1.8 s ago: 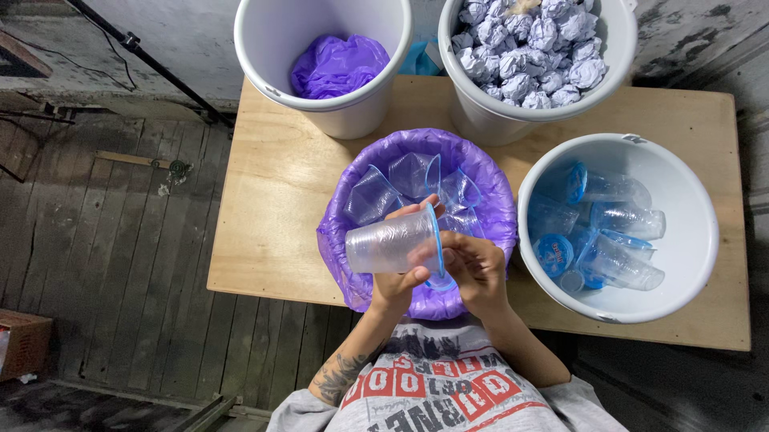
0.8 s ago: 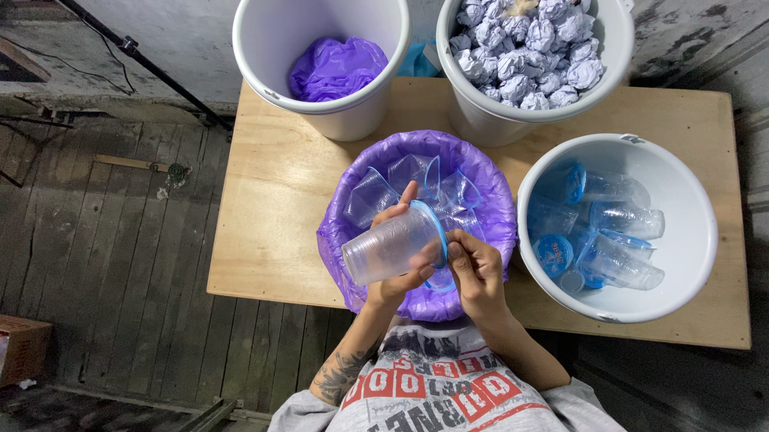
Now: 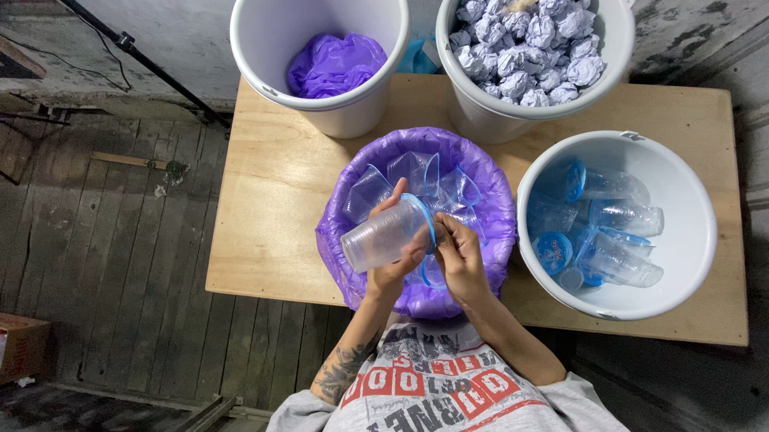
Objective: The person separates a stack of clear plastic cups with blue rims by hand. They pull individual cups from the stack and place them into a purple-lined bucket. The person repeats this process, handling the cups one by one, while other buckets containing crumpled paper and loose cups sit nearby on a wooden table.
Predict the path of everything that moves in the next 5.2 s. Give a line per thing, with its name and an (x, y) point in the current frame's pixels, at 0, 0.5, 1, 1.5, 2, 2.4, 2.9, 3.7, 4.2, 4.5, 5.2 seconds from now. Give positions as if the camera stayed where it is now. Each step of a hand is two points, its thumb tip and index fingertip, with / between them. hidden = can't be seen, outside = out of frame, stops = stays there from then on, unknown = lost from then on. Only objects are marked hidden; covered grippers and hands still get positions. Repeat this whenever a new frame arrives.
left hand: (422, 252)/(397, 195) (429, 247)/(397, 199) (412, 249)/(391, 201) (413, 256)/(393, 207) (415, 264)/(404, 209) (408, 261)/(401, 206) (369, 245)/(405, 203) (374, 232)/(411, 208) (382, 234)/(415, 212) (387, 234)/(416, 212) (390, 230)/(419, 211)
right hand: (434, 227)/(423, 242) (433, 221)/(426, 234) (428, 221)/(422, 242) (431, 219)/(429, 243) (445, 233)/(425, 246) (451, 224)/(432, 230) (433, 233)/(447, 220) (422, 243)/(432, 243) (424, 255)/(439, 258) (425, 256)/(442, 258) (416, 250)/(438, 254)

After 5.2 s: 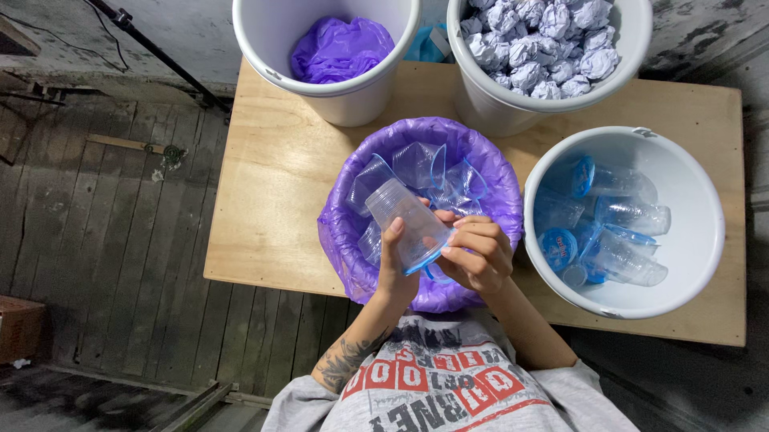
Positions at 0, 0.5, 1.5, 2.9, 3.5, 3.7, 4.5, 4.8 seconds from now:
clear plastic cup with blue rim: (406, 223) (401, 216) (398, 209) (392, 211) (382, 208) (380, 204) (374, 197) (375, 197)
left hand: (396, 222)/(424, 203) (382, 212)/(416, 196) (382, 202)/(411, 195) (394, 220)/(414, 198) (380, 206)/(402, 193) (376, 201)/(401, 191) (374, 194)/(393, 184) (373, 194)/(402, 187)
right hand: (422, 243)/(446, 249) (417, 254)/(422, 256) (424, 225)/(438, 239) (421, 231)/(450, 245) (418, 219)/(427, 225) (412, 216)/(422, 222) (402, 214)/(410, 211) (396, 215)/(406, 210)

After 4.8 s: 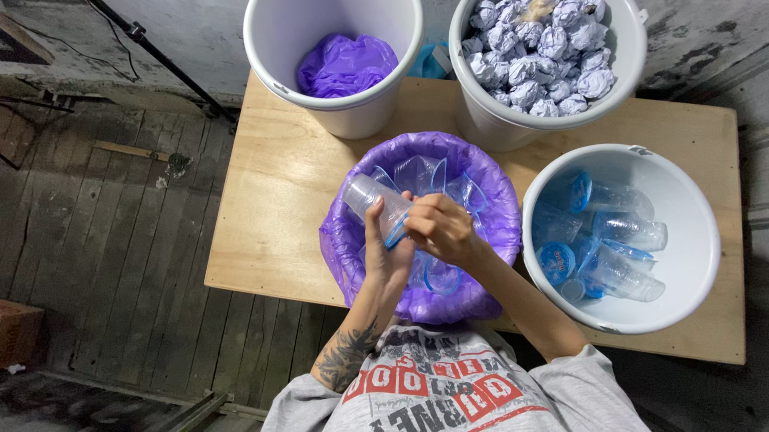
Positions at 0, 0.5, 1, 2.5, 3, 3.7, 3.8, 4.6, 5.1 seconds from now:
clear plastic cup with blue rim: (379, 206) (385, 206) (385, 210) (406, 227) (421, 238) (423, 222) stops
left hand: (376, 203)/(405, 197) (377, 198)/(411, 192) (384, 208)/(412, 197) (411, 222)/(406, 204) (427, 217)/(421, 204) (422, 236)/(403, 173) (426, 239)/(406, 174) (433, 238)/(412, 178) (413, 289)/(395, 194)
right hand: (399, 224)/(409, 219) (405, 213)/(417, 210) (411, 227)/(420, 214) (472, 226)/(476, 207) (493, 251)/(487, 257) (416, 234)/(420, 179) (419, 240)/(423, 185) (427, 238)/(436, 185) (449, 281)/(448, 203)

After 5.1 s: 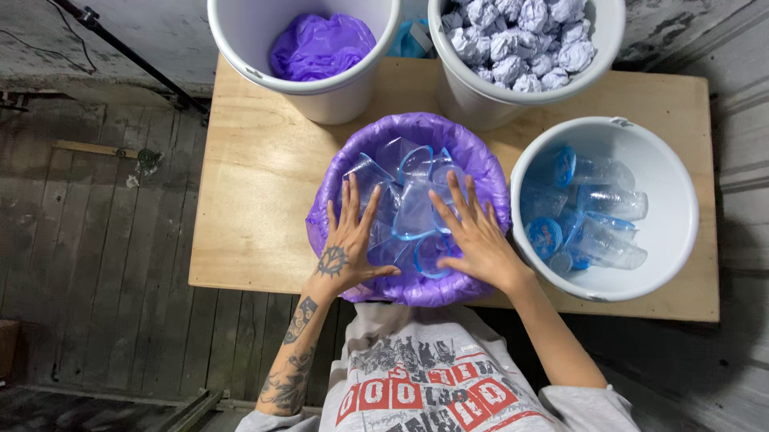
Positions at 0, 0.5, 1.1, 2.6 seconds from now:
bucket lined with purple bag: (410, 209) (410, 209) (398, 211) (436, 222)
white bucket of loose plastic cups: (604, 209) (604, 209) (604, 209) (663, 238)
left hand: (401, 280)/(377, 186) (390, 259)/(354, 194) (323, 225)/(311, 188) (355, 248)/(337, 222)
right hand: (438, 269)/(431, 191) (428, 265)/(455, 195) (496, 227)/(512, 214) (605, 318)/(626, 310)

